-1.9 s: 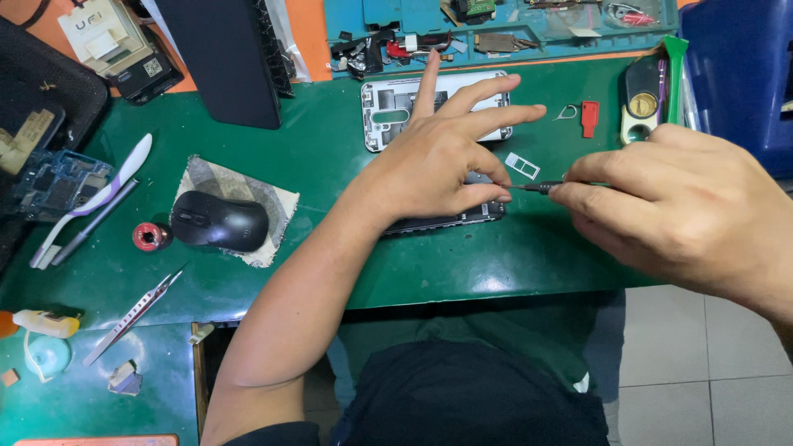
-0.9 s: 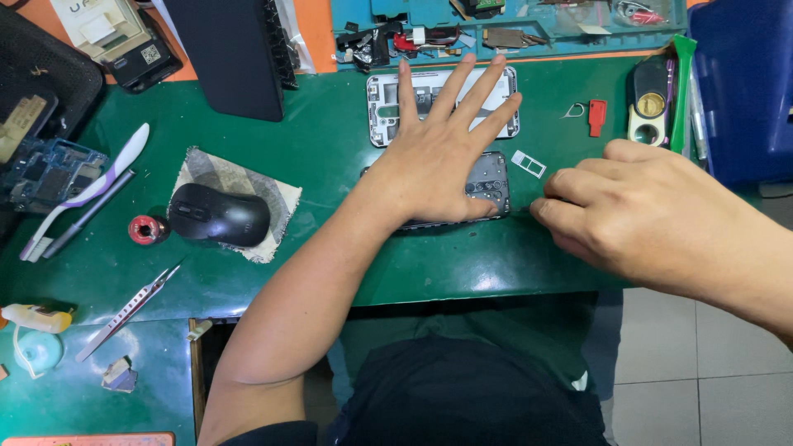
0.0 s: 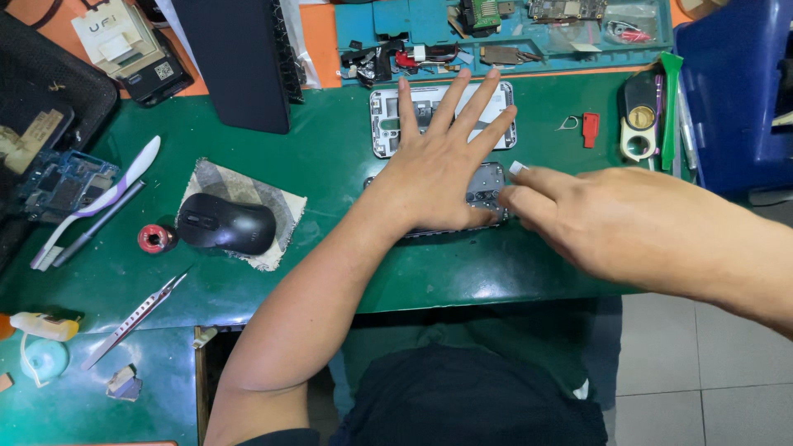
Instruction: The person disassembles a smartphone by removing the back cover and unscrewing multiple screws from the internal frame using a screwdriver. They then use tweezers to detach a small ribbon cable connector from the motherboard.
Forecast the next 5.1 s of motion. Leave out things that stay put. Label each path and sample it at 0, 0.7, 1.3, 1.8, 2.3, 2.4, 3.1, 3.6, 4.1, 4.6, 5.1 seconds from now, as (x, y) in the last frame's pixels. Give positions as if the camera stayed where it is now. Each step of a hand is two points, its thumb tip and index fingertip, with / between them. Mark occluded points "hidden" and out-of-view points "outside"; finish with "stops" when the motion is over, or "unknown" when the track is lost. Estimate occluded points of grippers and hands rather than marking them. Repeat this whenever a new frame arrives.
small black precision screwdriver: (506, 211) (512, 219) (522, 219) (515, 222) (498, 220) (504, 219) (515, 215) (531, 207) (516, 207) (507, 215) (498, 217)
left hand: (501, 220)/(514, 105) (501, 220)/(511, 108) (495, 216)/(513, 109) (494, 218)/(512, 107) (498, 215)/(513, 106) (498, 218)/(513, 104) (496, 217)/(511, 105) (487, 211)/(508, 98) (493, 208)/(513, 103) (470, 198)/(494, 98) (471, 198)/(493, 96)
right hand: (558, 224)/(525, 204) (568, 222)/(553, 227) (573, 234)/(536, 214) (553, 233)/(529, 223) (559, 223)/(521, 220) (562, 221)/(543, 223) (569, 230)/(552, 225) (544, 210)/(576, 210) (555, 209)/(550, 212) (546, 218)/(541, 221) (529, 228)/(535, 230)

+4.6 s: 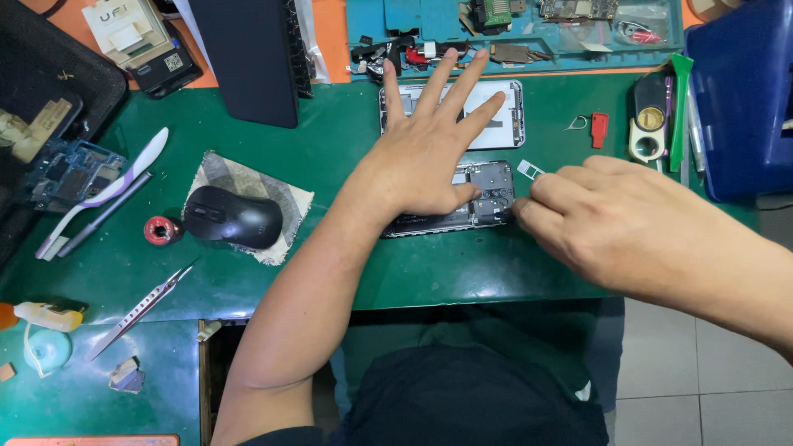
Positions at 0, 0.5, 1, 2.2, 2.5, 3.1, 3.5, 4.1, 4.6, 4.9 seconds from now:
small black precision screwdriver: (513, 212) (503, 214) hidden hidden (503, 159) (498, 160) (485, 159) (525, 160) (523, 172) (517, 175)
left hand: (475, 195)/(501, 96) (476, 195)/(500, 94) (468, 186)/(491, 86) (463, 183)/(483, 82) (462, 162)/(478, 74) (458, 159)/(475, 70) (459, 161)/(474, 74) (475, 164)/(484, 75) (483, 174)/(488, 76) (483, 173)/(488, 78)
right hand: (552, 216)/(546, 218) (534, 225)/(540, 228) (538, 234)/(525, 236) (528, 192)/(513, 189) (518, 167)/(545, 165) (513, 162)/(541, 165) (529, 160)/(515, 158) (538, 165)/(570, 162) (533, 176)/(570, 178) (557, 180)/(562, 185)

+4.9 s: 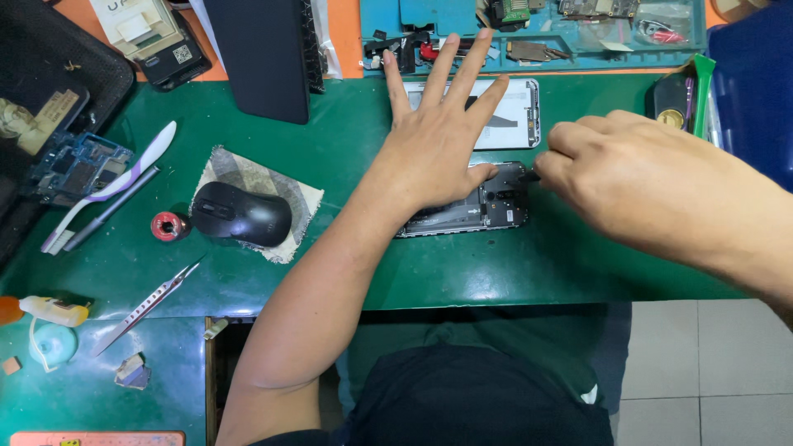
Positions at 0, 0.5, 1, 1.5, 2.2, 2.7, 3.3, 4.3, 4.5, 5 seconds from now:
small black precision screwdriver: (533, 176) (552, 174) (551, 172) (544, 174) (554, 158) (547, 160) hidden (391, 177) (393, 175) (405, 168)
left hand: (497, 172)/(506, 75) (497, 173)/(505, 76) (497, 174)/(506, 76) (497, 175)/(506, 75) (497, 174)/(506, 76) (496, 174)/(506, 75) (397, 227)/(378, 175) (410, 232)/(383, 170) stops
right hand: (575, 182)/(579, 187) (568, 180)/(609, 185) (562, 182)/(605, 182) (593, 182)/(592, 182) (561, 164)/(600, 161) (589, 165)/(589, 165) (455, 167)/(453, 165) (427, 167)/(424, 170) (431, 169)/(428, 167) (418, 169)/(418, 165)

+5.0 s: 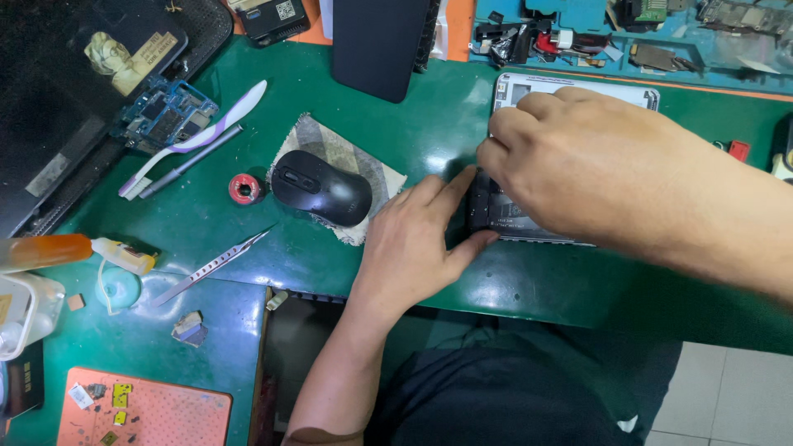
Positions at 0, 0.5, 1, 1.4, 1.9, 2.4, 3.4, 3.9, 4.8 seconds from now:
small black precision screwdriver: (503, 166) (517, 161) (515, 161) (514, 162) (507, 164) (501, 205) (509, 204) (513, 203) (504, 207)
right hand: (521, 170)/(519, 166) (573, 163)/(571, 168) (565, 163)/(572, 169) (562, 166)/(565, 169) (570, 179)/(557, 182) (534, 221)/(533, 213) (532, 212)/(531, 214) (552, 206)/(550, 206) (547, 214)/(538, 210)

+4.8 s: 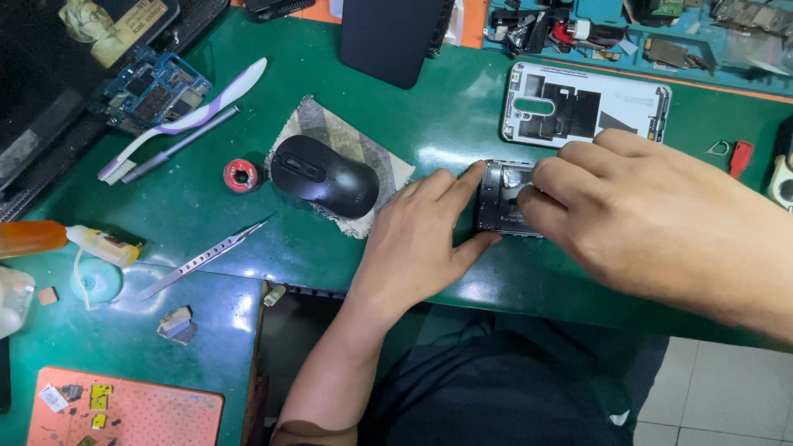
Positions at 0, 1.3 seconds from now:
right hand: (560, 211)/(551, 207) (522, 244)/(539, 251)

